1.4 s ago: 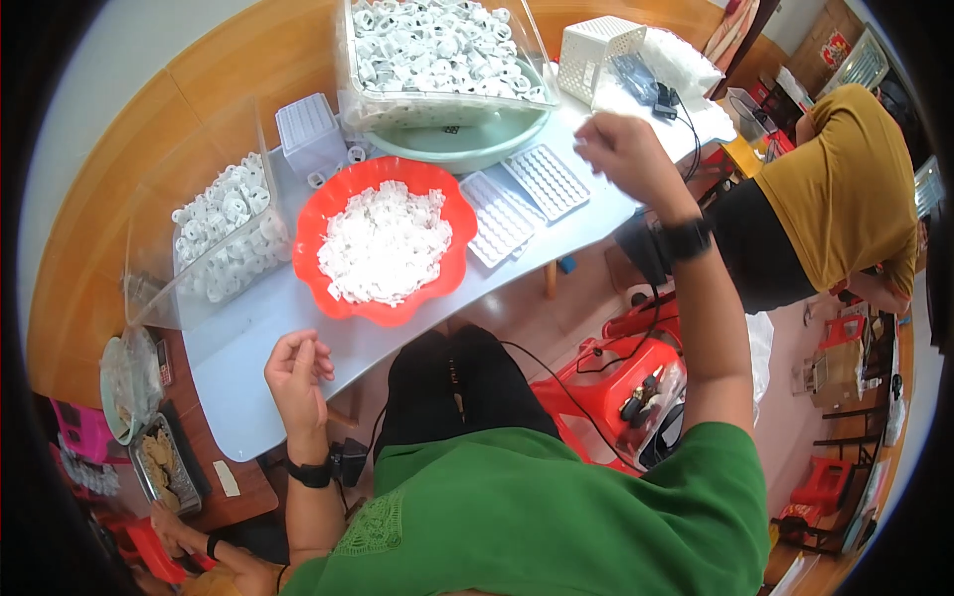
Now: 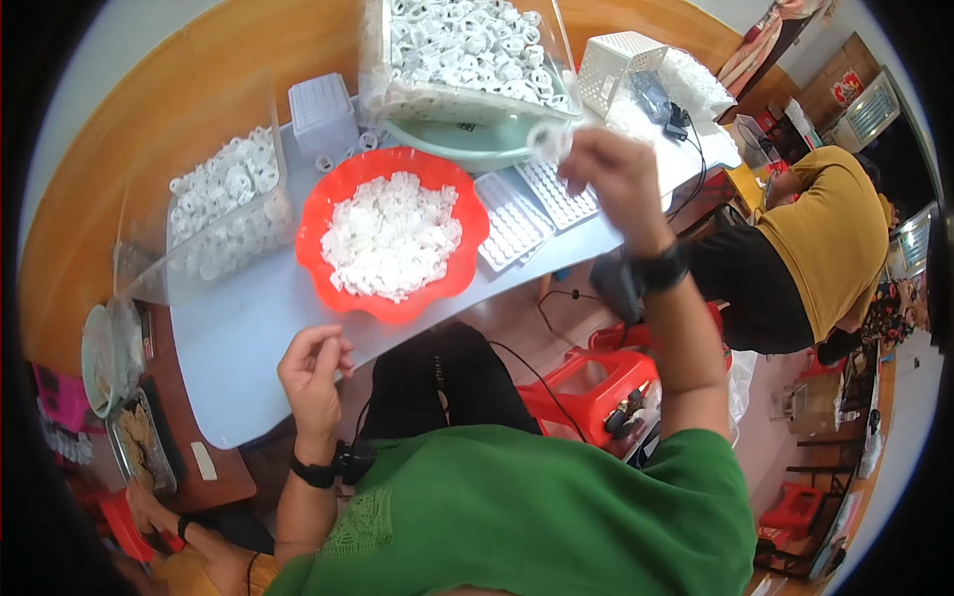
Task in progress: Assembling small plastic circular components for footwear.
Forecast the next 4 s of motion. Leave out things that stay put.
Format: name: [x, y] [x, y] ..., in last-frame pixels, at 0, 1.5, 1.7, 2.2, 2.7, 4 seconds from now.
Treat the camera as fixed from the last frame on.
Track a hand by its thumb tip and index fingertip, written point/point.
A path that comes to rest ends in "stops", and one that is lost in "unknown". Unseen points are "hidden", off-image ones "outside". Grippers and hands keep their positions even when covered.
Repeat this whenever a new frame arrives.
white round plastic housing: [549, 143] [440, 352] [443, 341] [435, 357] [437, 358] [461, 391]
left hand: [337, 341]/[342, 329] [447, 373]/[444, 319] [434, 353]/[445, 313] [423, 364]/[436, 329] [427, 370]/[439, 338] [458, 405]/[467, 376]
right hand: [565, 157]/[556, 155] [528, 162]/[531, 156] [530, 159]/[533, 150] [529, 160]/[535, 158] [489, 323]/[492, 316] [467, 388]/[474, 372]

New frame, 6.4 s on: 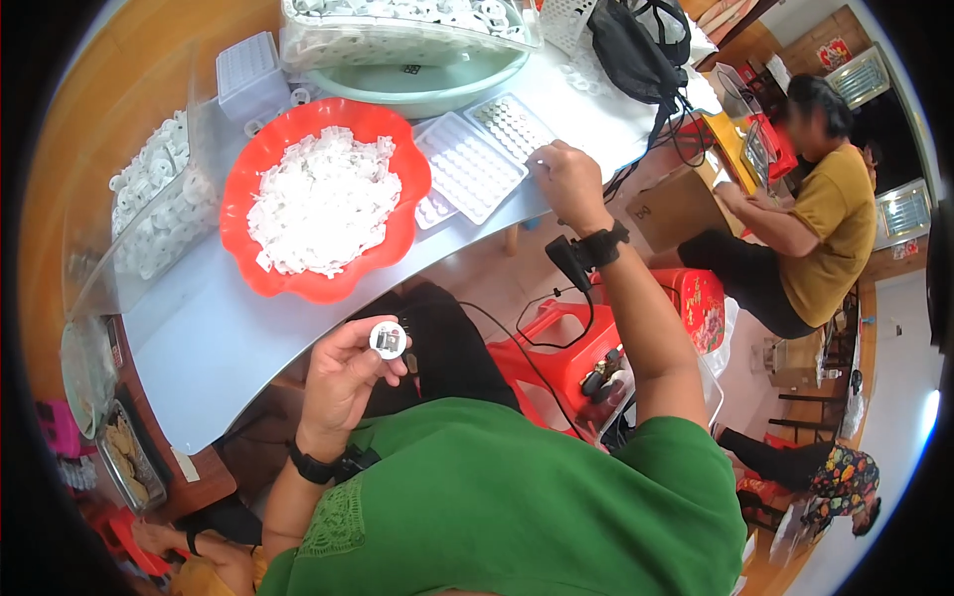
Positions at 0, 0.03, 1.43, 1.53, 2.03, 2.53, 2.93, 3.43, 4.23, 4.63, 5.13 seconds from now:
white round plastic housing: [388, 340] [388, 341] [408, 396] [410, 398] [414, 393] [423, 399] [414, 384] [414, 390] [414, 390] [417, 393] [422, 405]
left hand: [380, 353]/[393, 320] [378, 354]/[391, 321] [409, 411]/[411, 377] [412, 414]/[414, 382] [417, 410]/[422, 378] [421, 412]/[429, 381] [414, 401]/[419, 365] [418, 406]/[423, 375] [409, 405]/[419, 374] [415, 410]/[420, 374] [429, 424]/[426, 389]
right hand: [539, 163]/[539, 166] [537, 163]/[536, 164] [427, 397]/[431, 400] [429, 400]/[433, 403] [434, 394]/[445, 396] [428, 402]/[443, 387] [431, 387]/[437, 386] [434, 390]/[441, 392] [420, 395]/[428, 386] [428, 393]/[436, 381] [439, 413]/[441, 416]

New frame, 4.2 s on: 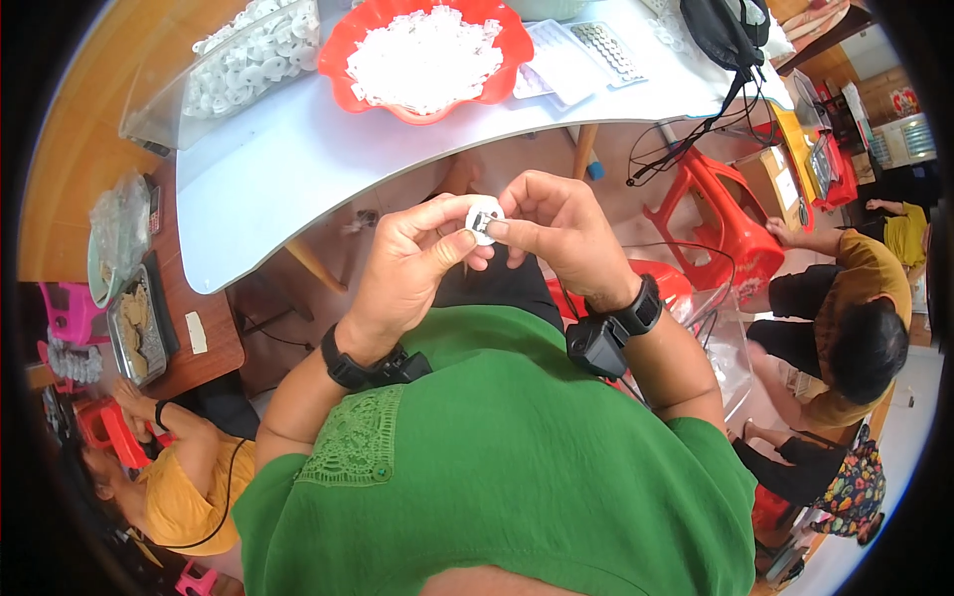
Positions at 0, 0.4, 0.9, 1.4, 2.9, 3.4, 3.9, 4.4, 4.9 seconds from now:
white round plastic housing: [484, 221] [486, 226] [491, 234] [484, 240] [346, 173] [377, 178] [418, 194] [437, 209] [436, 212]
small white plastic cover: hidden hidden hidden hidden hidden hidden [446, 174] [471, 209] [440, 209]
left hand: [477, 233]/[493, 206] [482, 239]/[494, 208] [493, 258]/[499, 218] [488, 259]/[500, 221] [332, 184]/[351, 153] [355, 188]/[381, 158] [394, 206]/[421, 171] [413, 222]/[442, 186] [420, 232]/[445, 185]
right hand: [490, 225]/[500, 223] [498, 227]/[509, 218] [505, 251]/[512, 242] [501, 248]/[509, 242] [422, 56]/[423, 49] [453, 40]/[462, 52] [460, 164]/[444, 158] [484, 211]/[468, 196] [468, 205]/[453, 198]

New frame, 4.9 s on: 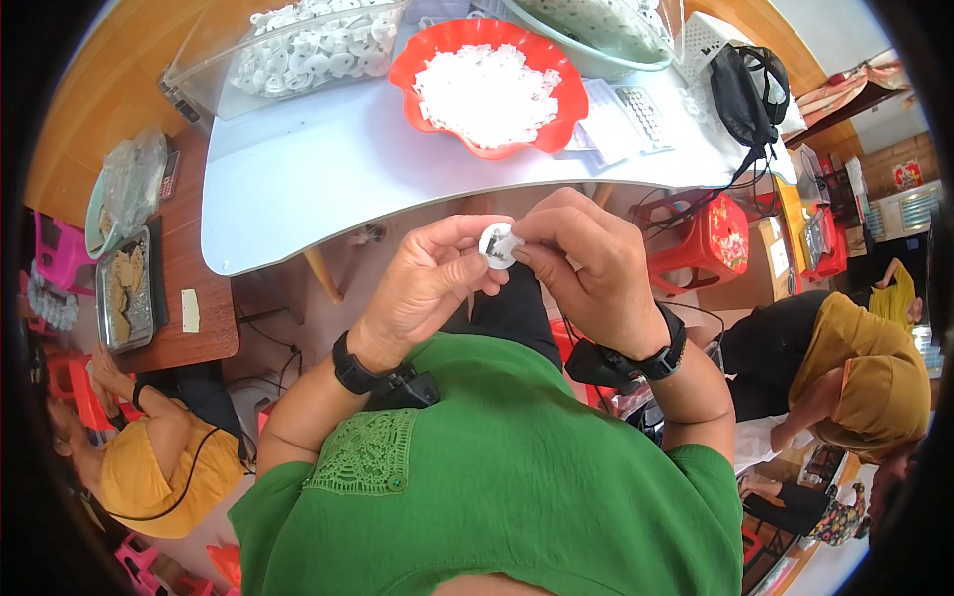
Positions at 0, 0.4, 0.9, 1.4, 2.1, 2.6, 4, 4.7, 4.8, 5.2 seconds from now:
small white plastic cover: [508, 244] [504, 252] [503, 255] [507, 255] [507, 262] [510, 258] [506, 268] [501, 251] [499, 252] [492, 259]
left hand: [481, 261]/[504, 221] [488, 266]/[507, 224] [487, 265]/[506, 227] [484, 259]/[505, 234] [486, 262]/[510, 240] [482, 259]/[507, 231] [492, 272]/[513, 236] [494, 263]/[508, 232] [491, 262]/[507, 234] [487, 260]/[502, 238]
right hand: [532, 245]/[525, 237] [530, 259]/[521, 242] [527, 259]/[517, 245] [532, 260]/[513, 239] [529, 254]/[517, 242] [537, 268]/[518, 248] [529, 264]/[532, 264] [515, 257]/[534, 243] [509, 262]/[527, 250] [507, 267]/[518, 264]

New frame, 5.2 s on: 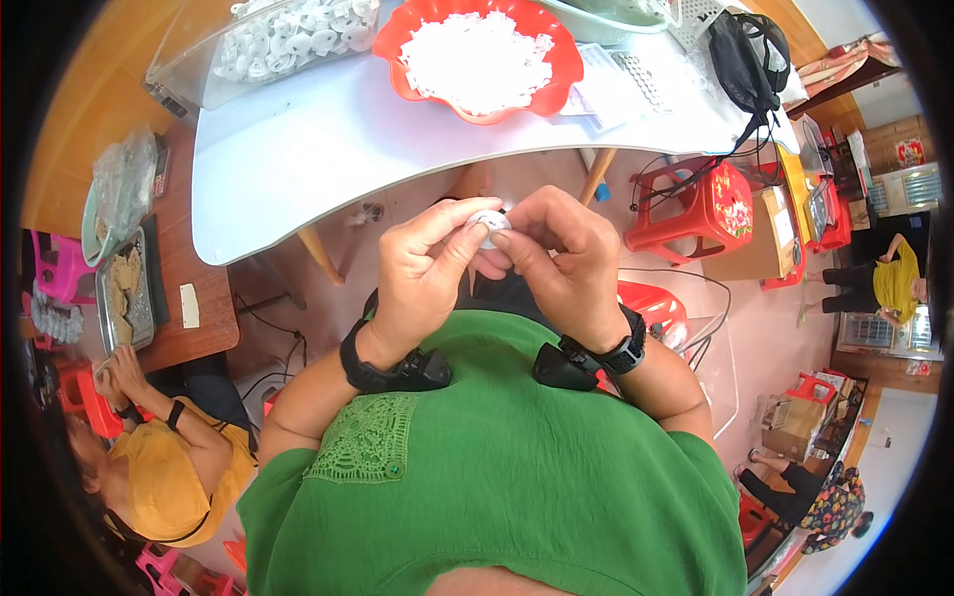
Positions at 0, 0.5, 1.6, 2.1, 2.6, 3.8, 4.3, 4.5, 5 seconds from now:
white round plastic housing: [487, 226] [489, 216] [511, 159] hidden hidden hidden hidden hidden hidden
small white plastic cover: [489, 226] [489, 218] [513, 159] hidden hidden hidden hidden hidden hidden
left hand: [483, 227]/[499, 203] [471, 208]/[497, 195] [452, 194]/[443, 144] [350, 148]/[353, 137] [357, 158]/[359, 148] [466, 196]/[492, 168] [476, 207]/[497, 181] [469, 208]/[491, 184] [490, 196]/[498, 177]
right hand: [506, 234]/[517, 231] [504, 213]/[510, 215] [527, 164]/[530, 157] outside outside [521, 215]/[520, 192] [510, 203]/[515, 199] [516, 189]/[518, 183] [665, 102]/[661, 99]

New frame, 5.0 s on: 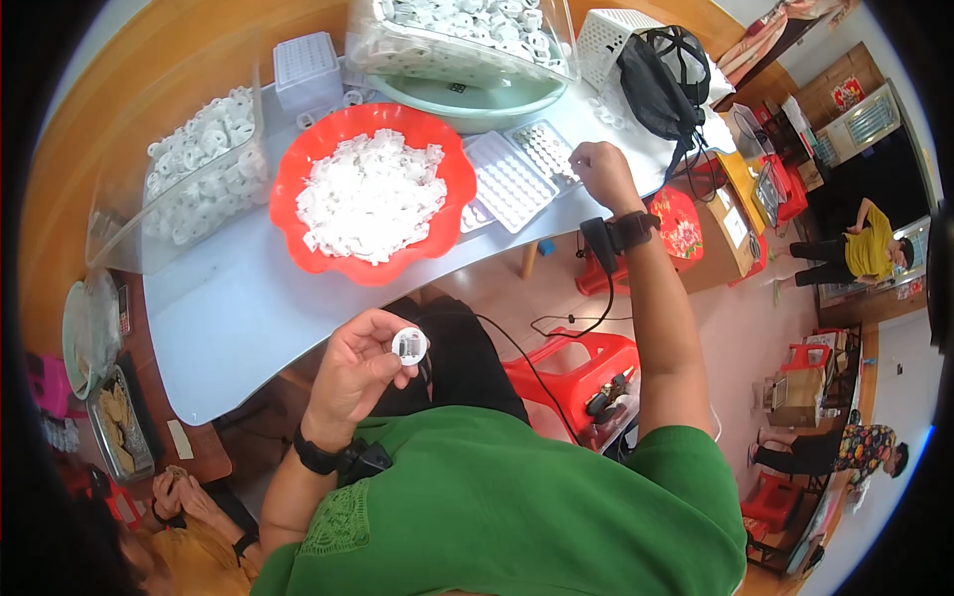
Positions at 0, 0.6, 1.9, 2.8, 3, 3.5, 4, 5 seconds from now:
white round plastic housing: [410, 346] [427, 320] [448, 372] [458, 386] [460, 382] [439, 345] [443, 326] [457, 385]
left hand: [401, 356]/[407, 329] [406, 322]/[422, 305] [430, 371]/[447, 352] [441, 385]/[459, 369] [445, 381]/[461, 365] [418, 338]/[435, 330] [425, 322]/[441, 312] [441, 384]/[455, 366]
right hand: [577, 166]/[573, 163] [574, 180]/[574, 178] [467, 374]/[486, 378] [468, 385]/[476, 373] [465, 381]/[469, 368] [590, 185]/[588, 183] [579, 176]/[575, 173] [477, 384]/[482, 384]

